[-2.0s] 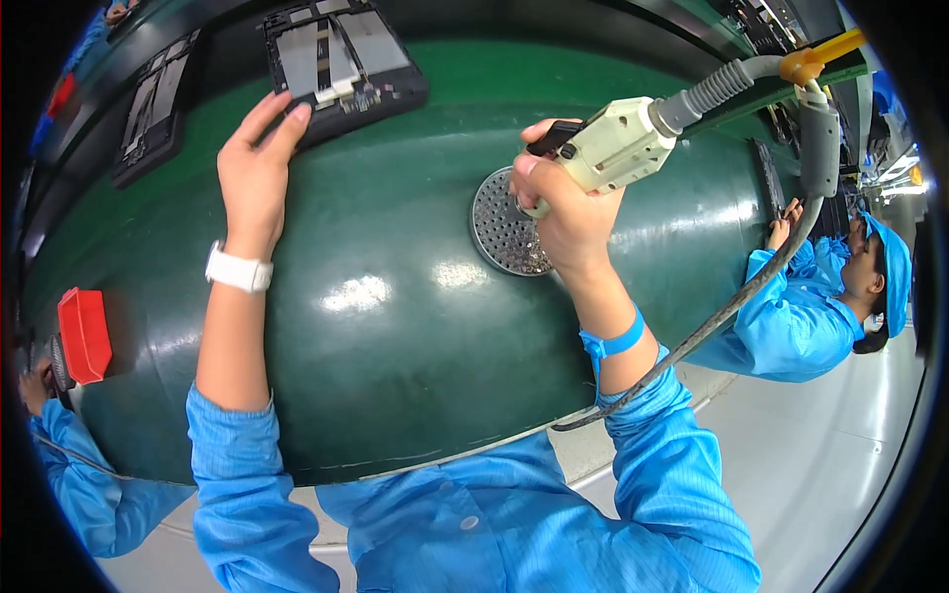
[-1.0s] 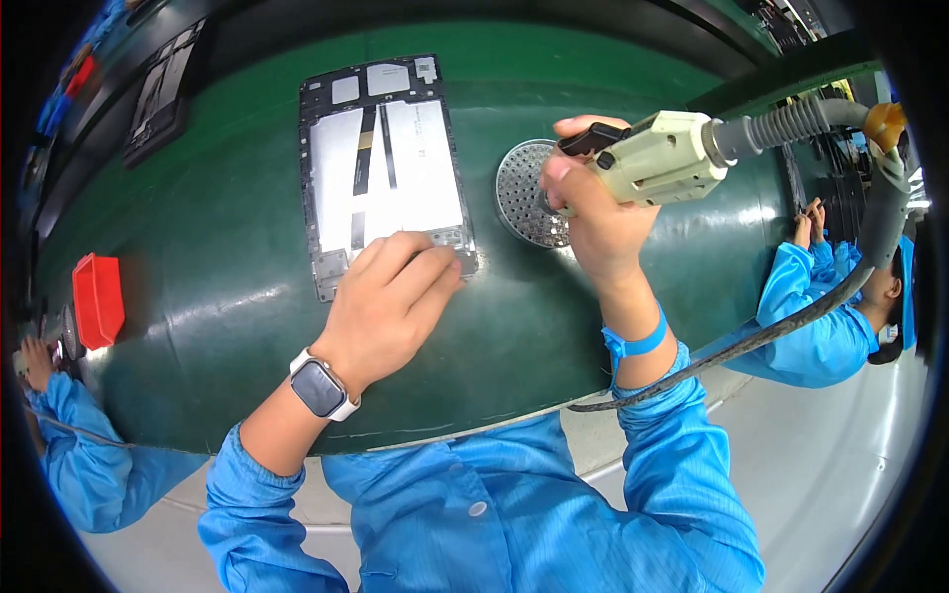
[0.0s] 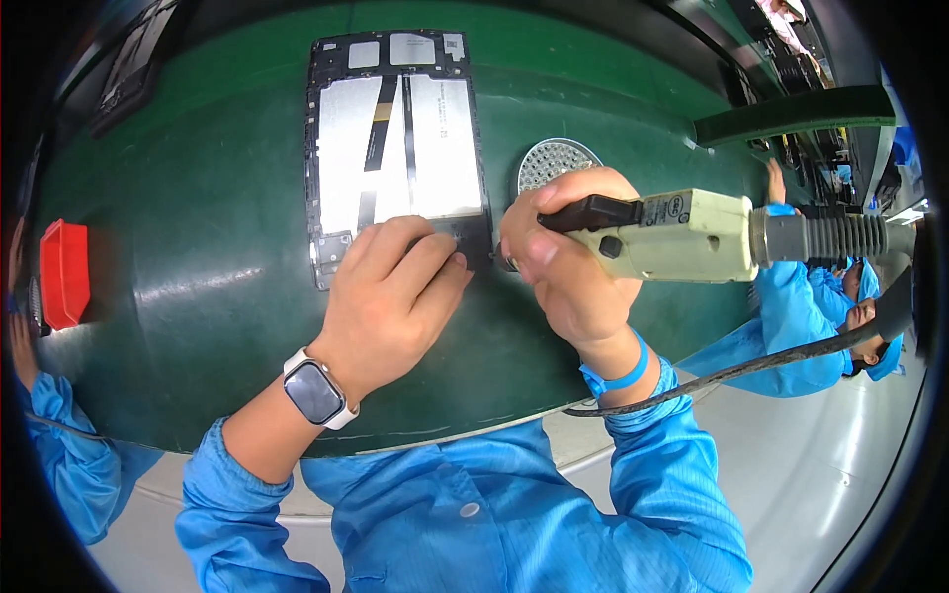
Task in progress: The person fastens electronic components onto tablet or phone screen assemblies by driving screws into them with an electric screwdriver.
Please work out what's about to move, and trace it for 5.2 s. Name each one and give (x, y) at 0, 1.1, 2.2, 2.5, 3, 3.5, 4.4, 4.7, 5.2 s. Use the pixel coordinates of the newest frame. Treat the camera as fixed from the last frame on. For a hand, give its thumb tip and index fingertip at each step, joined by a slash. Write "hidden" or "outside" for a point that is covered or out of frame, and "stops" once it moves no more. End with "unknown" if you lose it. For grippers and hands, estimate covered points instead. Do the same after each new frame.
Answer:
cream electric screwdriver: (675, 237) (724, 157) (745, 141) (652, 151) (635, 187) (734, 175) (700, 227) (711, 218) (705, 220)
tablet screen assembly: (397, 156) (360, 125) (346, 120) (335, 120) (321, 126) (349, 129) (385, 121) (374, 110) (367, 117)
left hand: (449, 281)/(454, 263) (428, 271)/(428, 262) (386, 271)/(427, 254) (383, 273)/(429, 253) (392, 270)/(408, 242) (395, 267)/(409, 238) (397, 273)/(404, 253) (394, 269)/(398, 243) (396, 274)/(402, 245)
right hand: (520, 242)/(539, 195) (607, 139)/(619, 106) (603, 128)/(615, 77) (458, 193)/(463, 126) (429, 220)/(435, 165) (508, 193)/(528, 109) (549, 220)/(567, 159) (543, 211)/(564, 151) (537, 223)/(557, 159)

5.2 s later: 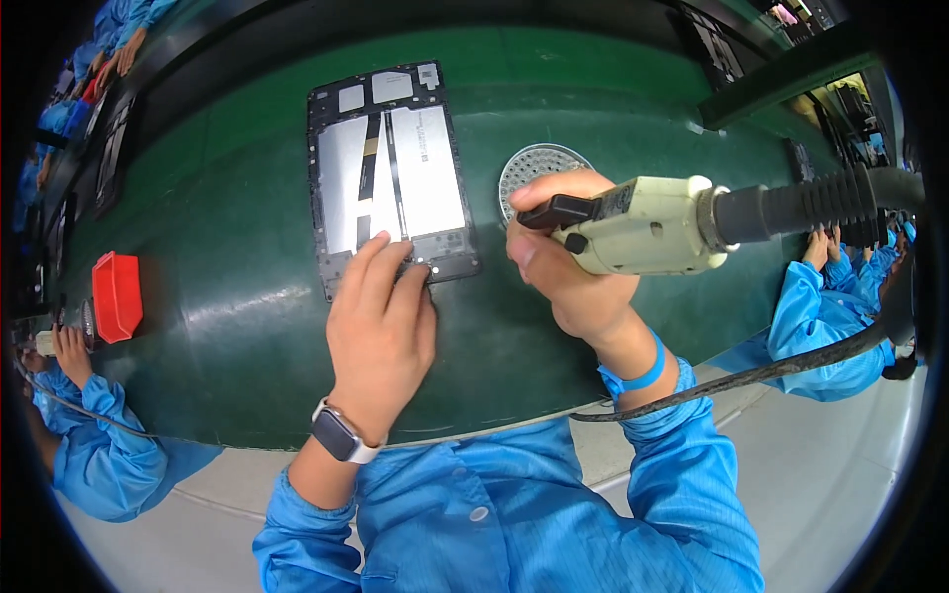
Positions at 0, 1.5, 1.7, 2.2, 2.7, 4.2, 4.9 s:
cream electric screwdriver: (648, 227) (647, 208) (674, 196) (713, 178) (703, 194) (632, 239) (643, 226)
tablet screen assembly: (390, 175) (337, 40) (233, 87) stops
left hand: (420, 294)/(423, 271) (390, 108)/(387, 104) (393, 113)/(389, 109) (391, 106)/(384, 110) (397, 118)/(392, 114) (587, 86)/(592, 66) (660, 82)/(658, 52)
right hand: (517, 246)/(522, 197) (564, 201)/(585, 169) (608, 190)/(626, 162) (667, 163)/(681, 145) (659, 185)/(676, 161) (618, 251)/(635, 190) (628, 240)/(649, 179)

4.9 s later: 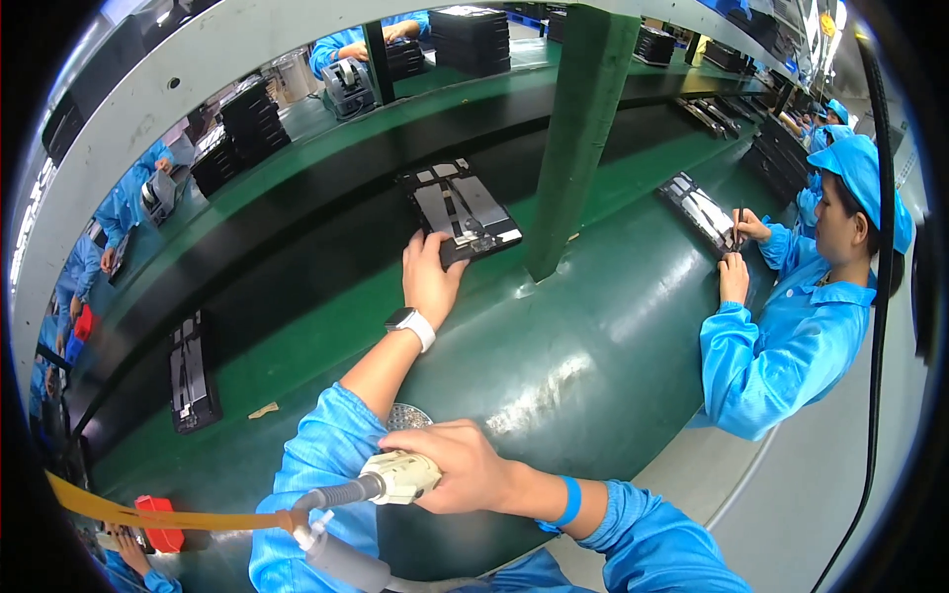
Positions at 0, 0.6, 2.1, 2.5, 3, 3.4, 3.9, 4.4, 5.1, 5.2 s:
cream electric screwdriver: (400, 476) (449, 416) (538, 368) (536, 398) (461, 406) (458, 403) (463, 412) (464, 419) stops
tablet screen assembly: (461, 211) (356, 272) (249, 498) (293, 451) (319, 463) (318, 459) (317, 461) stops
left hand: (466, 266)/(449, 239) (353, 296)/(347, 271) (291, 463)/(279, 453) (282, 464)/(278, 454) (272, 456)/(273, 448) (267, 456)/(269, 446) (271, 457)/(273, 447) stops
right hand: (399, 486)/(385, 444) (425, 436)/(416, 412) (491, 381)/(494, 350) (488, 396)/(488, 373) (431, 424)/(437, 391) (428, 423)/(432, 393) (426, 429)/(434, 395) (424, 436)/(437, 395) stops

